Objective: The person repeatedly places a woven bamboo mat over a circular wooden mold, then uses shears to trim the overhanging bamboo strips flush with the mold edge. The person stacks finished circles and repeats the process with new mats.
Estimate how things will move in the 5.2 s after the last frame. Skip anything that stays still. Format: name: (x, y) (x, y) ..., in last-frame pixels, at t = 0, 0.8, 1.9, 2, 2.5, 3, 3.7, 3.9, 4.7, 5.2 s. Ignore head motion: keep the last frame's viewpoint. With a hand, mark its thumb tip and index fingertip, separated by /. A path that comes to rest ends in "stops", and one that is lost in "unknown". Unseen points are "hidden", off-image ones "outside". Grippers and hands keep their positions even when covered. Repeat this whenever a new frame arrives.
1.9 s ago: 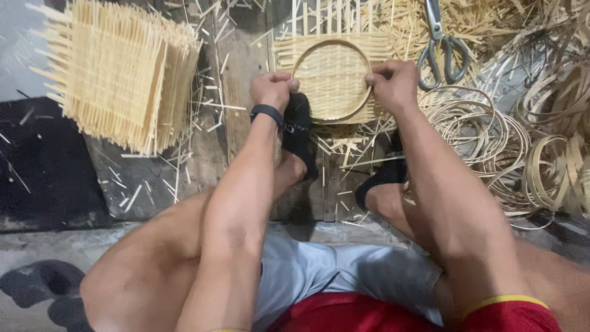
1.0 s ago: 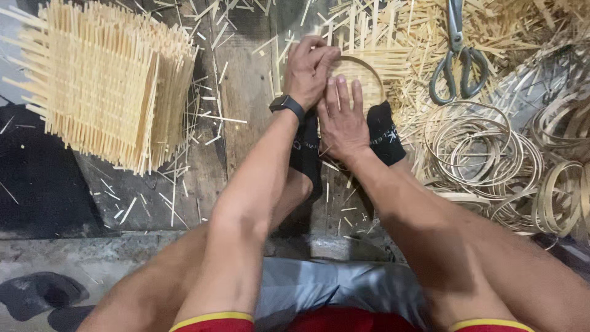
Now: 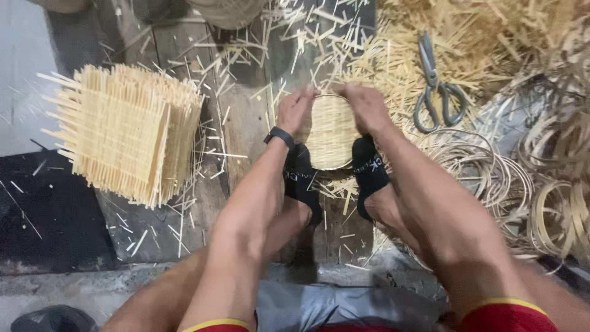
metal shears: (433, 86) (433, 83) (385, 138) (403, 137) (399, 116) (397, 116) (397, 123) (384, 124) (389, 127) (386, 129)
round wooden mold: hidden (330, 137) (326, 122) (329, 121) (341, 118) (340, 126) (339, 141) stops
woven bamboo mat: (331, 131) (330, 133) (326, 118) (329, 118) (339, 113) (340, 121) (338, 138) (337, 141) stops
left hand: (315, 89)/(313, 94) (319, 163)/(317, 148) (338, 143)/(316, 107) (338, 144)/(323, 103) (341, 145)/(341, 103) (332, 143)/(350, 113) (343, 163)/(343, 119) (343, 167)/(351, 125) (342, 164)/(333, 124) (361, 167)/(356, 130)
right hand: (348, 83)/(347, 92) (426, 120)/(452, 96) (373, 161)/(381, 170) (385, 156)/(403, 162) (411, 125)/(422, 118) (402, 131)/(420, 112) (396, 132)/(416, 119) (392, 137)/(410, 117) (389, 144)/(414, 124) (388, 145)/(409, 128)

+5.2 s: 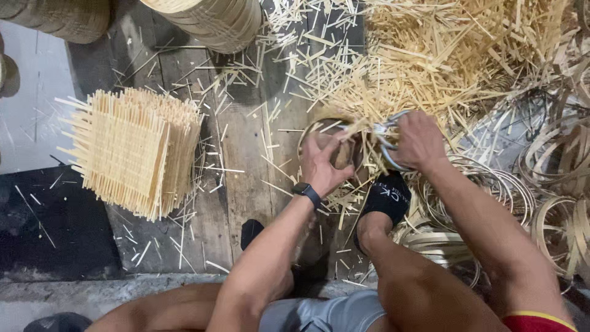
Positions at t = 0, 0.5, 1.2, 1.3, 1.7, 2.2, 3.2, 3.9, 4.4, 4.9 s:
metal shears: (381, 132) (383, 136) (387, 129) (378, 134) (420, 101) (429, 100) stops
round wooden mold: (332, 148) (334, 151) (324, 151) (324, 151) (330, 149) (335, 160) (333, 154) (345, 148) (347, 148) (384, 146)
woven bamboo mat: (332, 146) (334, 150) hidden hidden hidden hidden hidden (332, 139) (325, 140) (299, 131)
bamboo ring: hidden hidden hidden hidden hidden (335, 158) (333, 155) (334, 139) (327, 140) (299, 131)
left hand: (354, 170)/(348, 133) (340, 183)/(351, 145) (337, 175)/(334, 132) (337, 180)/(342, 137) (329, 149)/(312, 112) (330, 130)/(327, 125) (303, 154)/(301, 151) (328, 160)/(324, 146) (300, 123)/(306, 143) (315, 151)/(304, 142)
right hand: (385, 149)/(407, 131) (390, 149)/(405, 128) (394, 144)/(408, 132) (386, 146)/(403, 135) (405, 129)/(431, 124) (356, 145)/(359, 144) (361, 156)/(359, 159) (362, 159)/(368, 146) (353, 155)/(357, 146) (401, 153)/(385, 148)

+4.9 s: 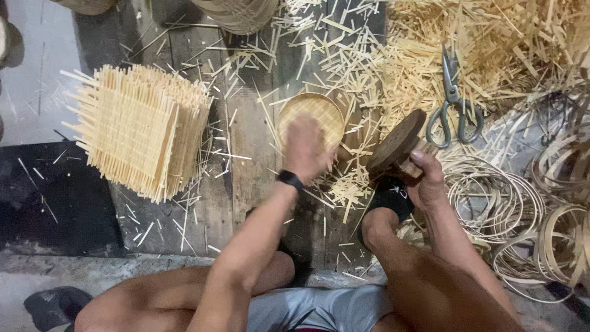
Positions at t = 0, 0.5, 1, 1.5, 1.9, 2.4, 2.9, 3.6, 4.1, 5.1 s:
round wooden mold: (399, 145) (390, 148) (391, 148) (365, 137) (329, 134) (329, 128) hidden hidden hidden hidden
woven bamboo mat: (312, 124) outside outside outside hidden hidden hidden hidden hidden hidden
bamboo ring: (312, 124) outside outside outside hidden hidden hidden hidden hidden hidden
woven bamboo mat: hidden hidden hidden hidden hidden (116, 128) (303, 141) (324, 136) stops
left hand: (327, 145)/(316, 135) (257, 40)/(270, 25) outside (303, 86)/(294, 73) (298, 127)/(295, 114) (148, 137)/(143, 132) (302, 174)/(322, 158) (293, 143)/(290, 136) (278, 135)/(249, 121) (362, 128)/(365, 188)
right hand: (418, 154)/(400, 147) (408, 156)/(395, 147) (410, 155)/(394, 150) (388, 135)/(369, 130) (373, 131)/(357, 138) (375, 150)/(367, 154) (382, 128)/(360, 130) (362, 140)/(365, 132) (461, 178)/(480, 162) (372, 206)/(386, 194)

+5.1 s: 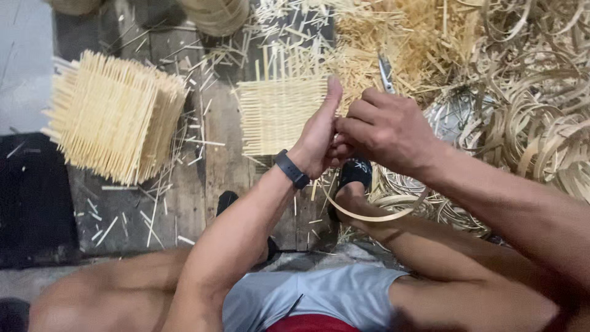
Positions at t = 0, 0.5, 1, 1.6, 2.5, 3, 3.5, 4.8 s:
bamboo ring: (373, 184) (348, 186) (317, 140) (301, 126) (293, 120) (292, 120) (293, 122) (291, 126)
left hand: (327, 83)/(332, 134) (296, 96)/(312, 135) (278, 89)/(283, 94) (254, 87)/(267, 101) (262, 123)/(255, 119) (263, 127)/(258, 121) (262, 126)/(258, 121) (280, 90)/(279, 97)
right hand: (340, 142)/(350, 128) (315, 131)/(320, 130) (352, 88)/(343, 108) (343, 93)/(332, 106) (323, 112)/(325, 107) (322, 110)/(323, 105) (323, 115)/(326, 110) (293, 88)/(300, 103)

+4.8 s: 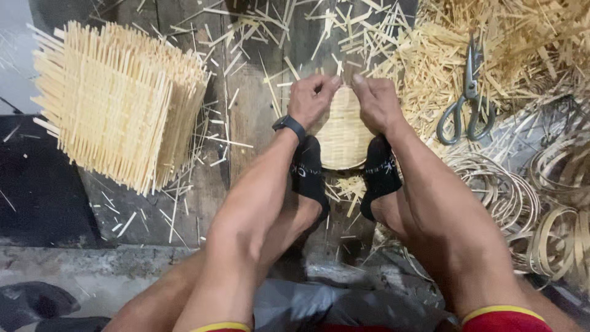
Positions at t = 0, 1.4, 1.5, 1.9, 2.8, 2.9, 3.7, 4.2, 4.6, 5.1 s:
metal shears: (470, 95) (446, 123) (445, 135) (385, 131) (389, 124) stops
round wooden mold: hidden (389, 143) (393, 142) (383, 148) (397, 154) stops
woven bamboo mat: (343, 127) (360, 129) (365, 130) (358, 138) (369, 146) (366, 146) (363, 144) stops
left hand: (337, 80)/(332, 84) (361, 144)/(347, 103) (363, 148)/(359, 108) (361, 153)/(336, 114) (351, 168)/(371, 117) (363, 166)/(361, 116) (345, 164)/(370, 125) (350, 168)/(361, 120) stops
right hand: (355, 79)/(359, 99) (431, 154)/(441, 149) (427, 151)/(437, 159) (394, 150)/(416, 133) (410, 140)/(423, 132) (411, 138)/(423, 131) (405, 141)/(419, 139) (409, 136)/(422, 134) (407, 134)/(418, 132) (405, 138)/(421, 137)

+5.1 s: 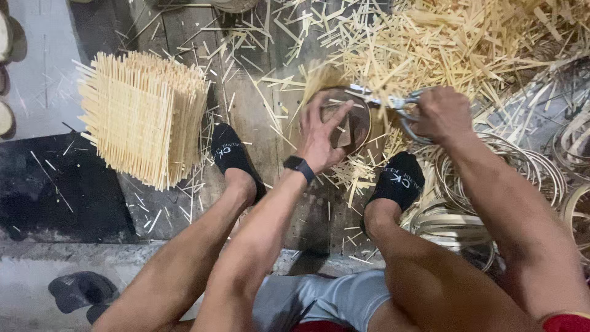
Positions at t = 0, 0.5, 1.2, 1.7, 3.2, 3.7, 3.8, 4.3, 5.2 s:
metal shears: (398, 104) (400, 104) (391, 102) (391, 104) (447, 57) stops
round wooden mold: (337, 121) (338, 121) (350, 127) (351, 132) (375, 116) (375, 116) (375, 116) (368, 128) (360, 129)
woven bamboo mat: (336, 118) hidden hidden hidden hidden hidden hidden hidden (349, 130)
bamboo ring: hidden hidden hidden hidden (344, 121) (356, 133) (357, 135) (356, 132) (349, 130)
left hand: (344, 150)/(343, 99) (346, 142)/(330, 94) (341, 150)/(363, 107) (332, 153)/(367, 121) (338, 86)/(329, 82) (360, 98)/(358, 97) (361, 96)/(358, 95) (328, 126)/(320, 125) (327, 140)/(326, 134)
right hand: (409, 116)/(430, 114) (411, 115)/(434, 114) (399, 116)/(425, 99) (405, 109)/(419, 101) (418, 101)/(434, 88) (381, 118)/(384, 121) (382, 118)/(386, 120) (389, 132)/(389, 133) (383, 135)/(406, 107)

